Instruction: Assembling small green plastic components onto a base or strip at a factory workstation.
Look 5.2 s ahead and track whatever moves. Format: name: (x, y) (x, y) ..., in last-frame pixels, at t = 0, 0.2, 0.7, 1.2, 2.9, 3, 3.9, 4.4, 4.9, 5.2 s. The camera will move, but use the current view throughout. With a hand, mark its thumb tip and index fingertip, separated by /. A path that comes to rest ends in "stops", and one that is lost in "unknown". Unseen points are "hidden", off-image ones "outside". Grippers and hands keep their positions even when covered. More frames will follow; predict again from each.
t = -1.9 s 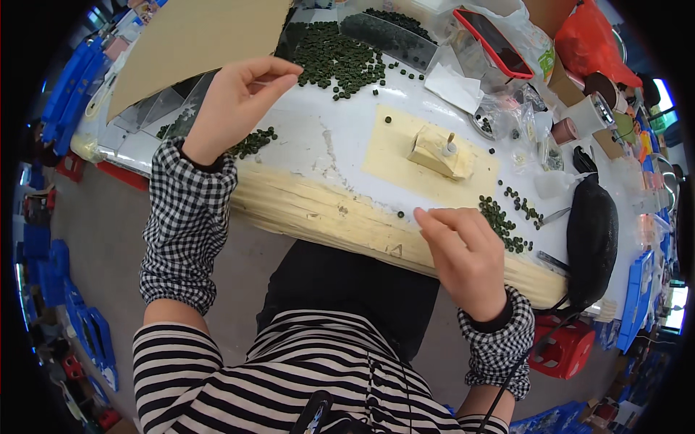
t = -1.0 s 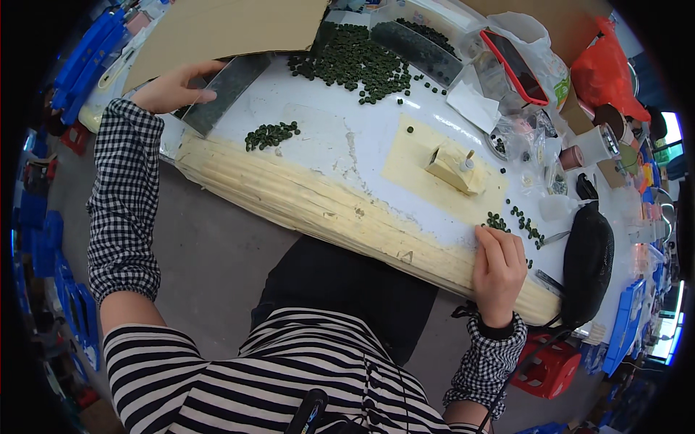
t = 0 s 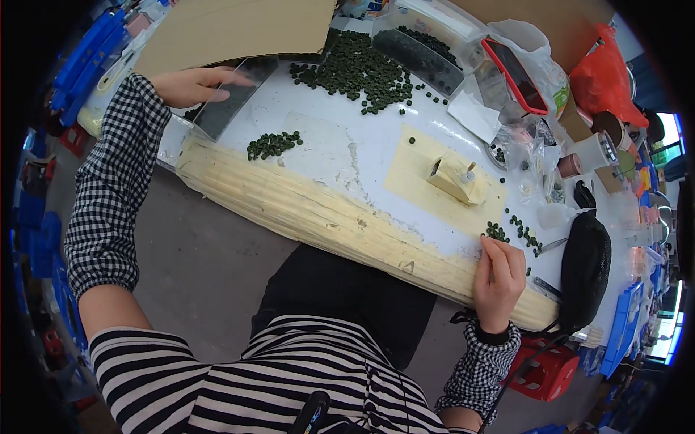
handful of green plastic pieces: hidden hidden hidden hidden hidden hidden (308, 154) (285, 150) stops
left hand: (227, 95)/(246, 84) (220, 82)/(232, 89) (232, 103)/(238, 90) (234, 96)/(225, 110) (226, 51)/(221, 48) (238, 47)/(230, 44) (327, 153)/(321, 147) (316, 115)/(317, 123) (320, 124)/(313, 126) (322, 134)/(320, 126)

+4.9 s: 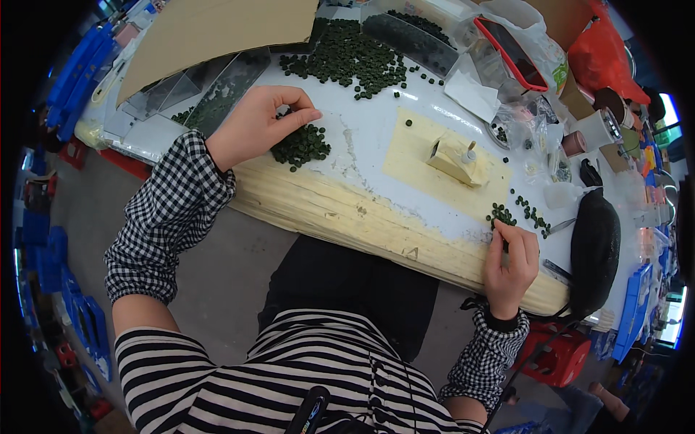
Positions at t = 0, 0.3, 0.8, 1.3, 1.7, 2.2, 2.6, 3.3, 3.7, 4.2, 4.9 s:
small green plastic cap: hidden hidden hidden (463, 208) (458, 205) (457, 205) (459, 205) (451, 204) (447, 202) (443, 193) (446, 194)
left hand: (312, 114)/(306, 116) (315, 123)/(313, 116) (362, 154)/(362, 146) (443, 190)/(449, 186) (436, 197)/(444, 188) (435, 196)/(446, 185) (437, 196)/(449, 190) (439, 192)/(447, 195) (438, 189)/(443, 199) (439, 184)/(441, 188) (432, 196)/(441, 186)
right hand: (500, 234)/(502, 223) (499, 234)/(502, 224) (500, 233)/(505, 231) (463, 217)/(466, 200) (462, 211)/(458, 199) (462, 208)/(460, 201) (462, 210)/(464, 201) (454, 210)/(456, 199) (451, 209)/(458, 198) (441, 214)/(451, 192) (443, 217)/(454, 191)

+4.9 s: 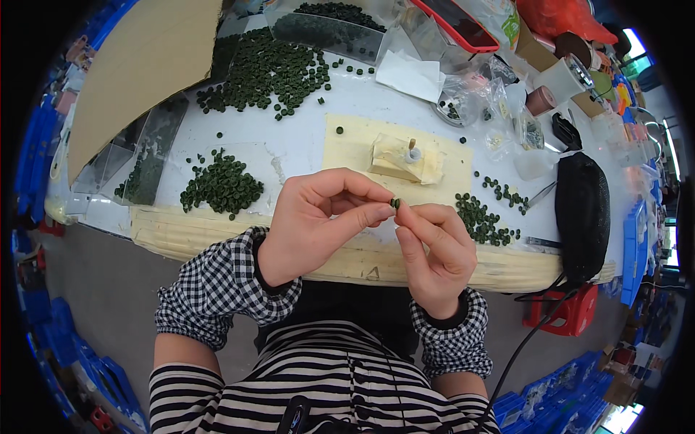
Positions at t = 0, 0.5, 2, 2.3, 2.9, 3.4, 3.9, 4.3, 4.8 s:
small green plastic cap: (395, 203) (394, 211) (389, 205) (362, 212) stops
small green plastic insert: (392, 203) (392, 211) (386, 205) (360, 212) (363, 212) (363, 212) (363, 212) hidden hidden
left hand: (377, 213)/(385, 199) (375, 219)/(385, 206) (371, 213)/(380, 201) (350, 215)/(357, 207) (245, 205)/(246, 193) (265, 197)/(267, 183) (291, 202)/(295, 193) (325, 203)/(342, 196) (307, 189)/(338, 179)
right hand: (396, 230)/(400, 203) (396, 234)/(397, 212) (416, 225)/(420, 203) (462, 211)/(467, 195) (435, 229)/(438, 217) (430, 237)/(434, 232) (421, 236)/(424, 230) (406, 236)/(409, 225) (405, 234)/(406, 221)

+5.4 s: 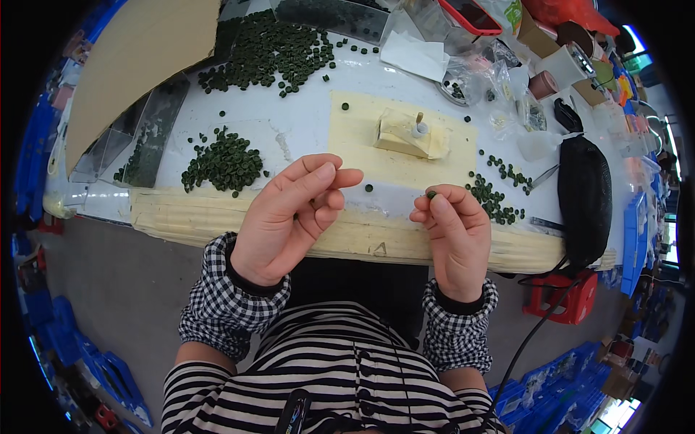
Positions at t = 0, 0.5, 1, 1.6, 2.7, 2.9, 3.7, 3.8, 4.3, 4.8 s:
small green plastic cap: (431, 194) (414, 199) (385, 193) (377, 187) (384, 191) (381, 196) (381, 200) (376, 194) (352, 181) (378, 194)
small green plastic insert: hidden (354, 179) (373, 195) (376, 187) (381, 191) (379, 196) (379, 200) (373, 194) (351, 181) (375, 194)
left hand: (321, 165)/(341, 153) (340, 181)/(361, 163) (360, 201)/(372, 187) (367, 197)/(372, 186) (368, 201)/(374, 184) (367, 205)/(373, 187) (366, 209)/(373, 194) (361, 202)/(367, 188) (344, 186)/(347, 175) (361, 204)/(368, 185)
right hand: (437, 201)/(429, 189) (417, 209)/(416, 196) (388, 204)/(393, 192) (380, 213)/(383, 190) (384, 222)/(386, 193) (383, 222)/(384, 194) (386, 226)/(384, 202) (400, 217)/(403, 194) (457, 201)/(461, 195) (386, 226)/(388, 197)

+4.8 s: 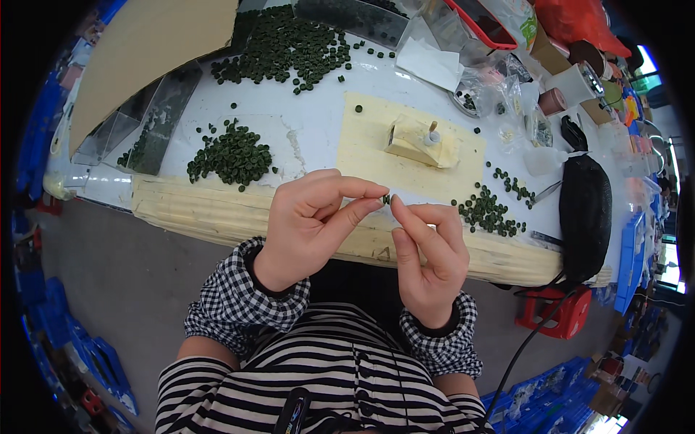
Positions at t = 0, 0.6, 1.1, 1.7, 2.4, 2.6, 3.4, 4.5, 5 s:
small green plastic cap: (388, 199) (387, 207) (363, 186) (357, 179) stops
small green plastic insert: (384, 199) (385, 207) (362, 186) (357, 179) (357, 179) hidden hidden hidden hidden
small green plastic cap: hidden hidden hidden hidden hidden (417, 211) (403, 214) (394, 202) (398, 199)
small green plastic insert: hidden hidden hidden hidden hidden hidden (374, 201) hidden (395, 199)
left hand: (370, 207)/(378, 189) (372, 213)/(383, 198) (354, 193)/(360, 180) (336, 169)/(340, 162) (317, 160)/(354, 157) (337, 174)/(364, 163) (358, 201)/(378, 189) (377, 201)/(384, 197) (386, 204)/(390, 192)
right hand: (393, 231)/(397, 202) (388, 236)/(391, 209) (420, 220)/(426, 199) (450, 211)/(457, 206) (435, 217)/(440, 205) (422, 220)/(427, 209) (402, 225)/(402, 209) (390, 229)/(398, 203) (394, 227)/(399, 200)

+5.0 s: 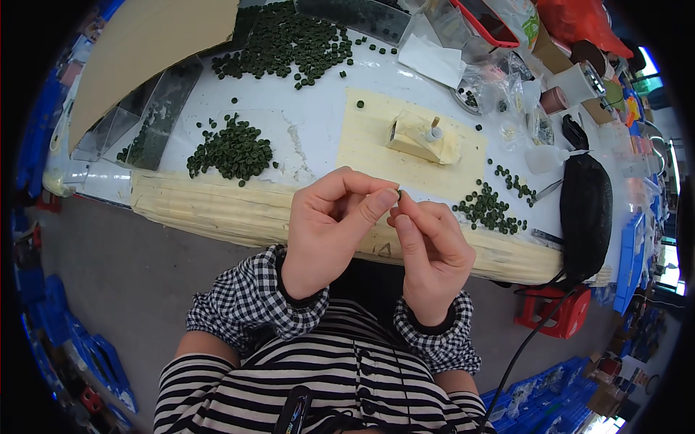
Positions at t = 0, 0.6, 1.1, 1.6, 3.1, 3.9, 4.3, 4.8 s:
small green plastic cap: (399, 195) (398, 203) (397, 207) (395, 212) (379, 209) (368, 196) stops
small green plastic insert: (396, 195) (394, 203) (394, 207) (393, 212) (378, 209) (368, 196) stops
left hand: (387, 200)/(391, 188) (382, 216)/(390, 196) (381, 218)/(391, 199) (382, 221)/(390, 205) (369, 215)/(377, 204) (300, 144)/(316, 145) (274, 139)/(304, 148) (322, 168)/(339, 141)
right hand: (395, 223)/(400, 196) (400, 228)/(402, 206) (400, 231)/(403, 209) (395, 236)/(396, 214) (426, 226)/(431, 210) (452, 215)/(459, 212) (442, 218)/(449, 216) (442, 220)/(448, 219)

